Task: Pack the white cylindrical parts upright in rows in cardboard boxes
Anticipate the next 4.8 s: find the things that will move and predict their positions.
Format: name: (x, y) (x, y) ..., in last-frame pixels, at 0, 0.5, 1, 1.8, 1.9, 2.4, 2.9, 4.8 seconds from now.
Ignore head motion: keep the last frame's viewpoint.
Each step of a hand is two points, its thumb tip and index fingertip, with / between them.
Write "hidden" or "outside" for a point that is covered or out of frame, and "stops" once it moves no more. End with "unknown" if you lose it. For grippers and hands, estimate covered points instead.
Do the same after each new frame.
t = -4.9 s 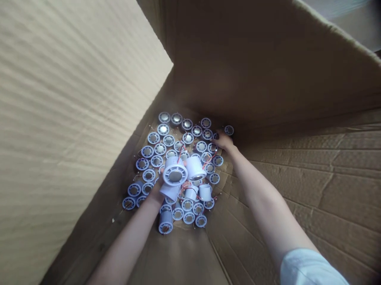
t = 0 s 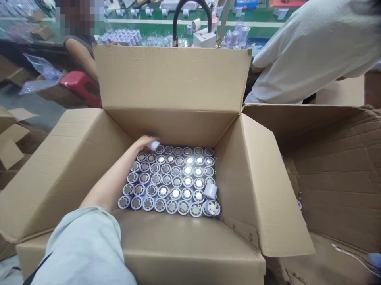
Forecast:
white cylindrical part: hidden (150, 149) (102, 167) hidden hidden hidden hidden hidden
white cylindrical part: hidden hidden (200, 146) (137, 146) (136, 150) (134, 148) (136, 149) (138, 150)
white cylindrical part: hidden hidden (226, 166) (199, 164) (197, 160) (199, 155) (201, 155) (209, 165)
white cylindrical part: (210, 191) (210, 191) (210, 191) (210, 191) (210, 191) (210, 191) (210, 191) (200, 185)

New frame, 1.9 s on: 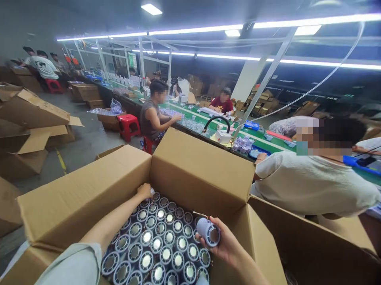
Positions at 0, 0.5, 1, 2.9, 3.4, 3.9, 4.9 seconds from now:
white cylindrical part: (208, 232) (211, 227) (213, 228) (214, 245) (198, 273) hidden hidden
white cylindrical part: (202, 280) (202, 280) (202, 280) (198, 270) outside (176, 282) hidden
left hand: (152, 197)/(151, 190) (154, 189)/(155, 188) (152, 197)/(155, 189) (201, 273)/(192, 269) outside (163, 282)/(169, 272) unknown
right hand: (208, 216)/(205, 221) (212, 212)/(209, 217) (214, 213)/(209, 217) (216, 262)/(211, 252) outside/(193, 271) outside outside

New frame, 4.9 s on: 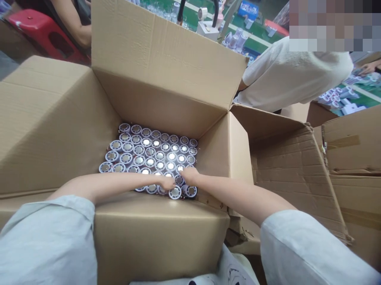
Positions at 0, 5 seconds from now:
right hand: (188, 183)/(181, 178) (258, 186)/(256, 184)

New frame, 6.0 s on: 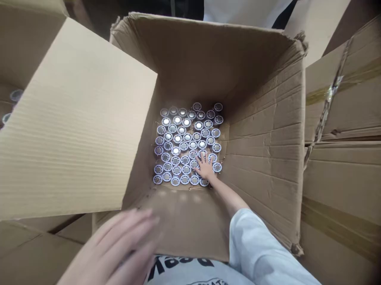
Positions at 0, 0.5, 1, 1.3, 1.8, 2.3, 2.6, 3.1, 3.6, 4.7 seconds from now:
left hand: (153, 253)/(173, 227) (176, 167)/(173, 156) (171, 159)/(167, 160) (168, 173)/(163, 163) (161, 174)/(162, 163) (173, 171)/(169, 161) (173, 173)/(172, 161) (170, 173)/(172, 165) (172, 177)/(175, 167) (182, 181)/(189, 173)
right hand: (194, 167)/(195, 156) (193, 164)/(191, 154) (188, 155)/(188, 152) (182, 177)/(177, 169) (178, 187)/(171, 182) (184, 186)/(178, 184) (183, 188)/(175, 187) (181, 176)/(176, 171) (196, 179)/(190, 171) (203, 167)/(202, 161)

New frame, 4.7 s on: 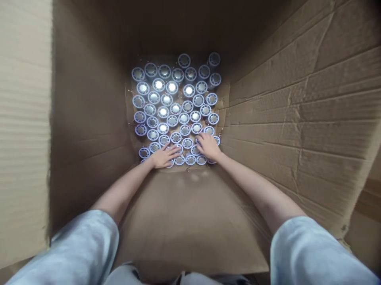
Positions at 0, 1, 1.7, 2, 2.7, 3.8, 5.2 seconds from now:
white cylindrical part: (141, 130) (141, 130) (141, 130) (140, 131) (141, 140) stops
left hand: (174, 163)/(181, 153) (158, 158)/(151, 145) (153, 141)/(144, 135) (147, 130)/(139, 126) (148, 144)/(137, 133) (186, 151)/(190, 141) (192, 143)/(191, 128)
right hand: (197, 144)/(196, 137) (206, 161)/(206, 143) (188, 166)/(182, 156) (187, 151)/(184, 146) (188, 139)/(178, 131) (209, 140)/(207, 130) (212, 135)/(211, 122)

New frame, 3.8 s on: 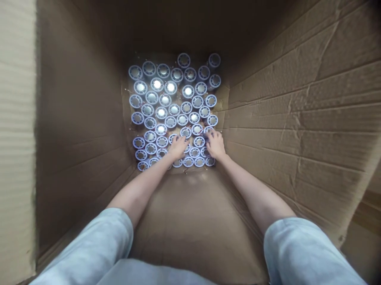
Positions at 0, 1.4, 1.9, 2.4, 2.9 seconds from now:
left hand: (184, 153)/(188, 143) (190, 145)/(190, 130) (194, 139)/(188, 130) (194, 139)/(191, 132) (193, 136)/(188, 125)
right hand: (208, 143)/(206, 133) (211, 137)/(209, 125) (210, 135)/(212, 123) (213, 146)/(208, 128) (209, 140)/(207, 125)

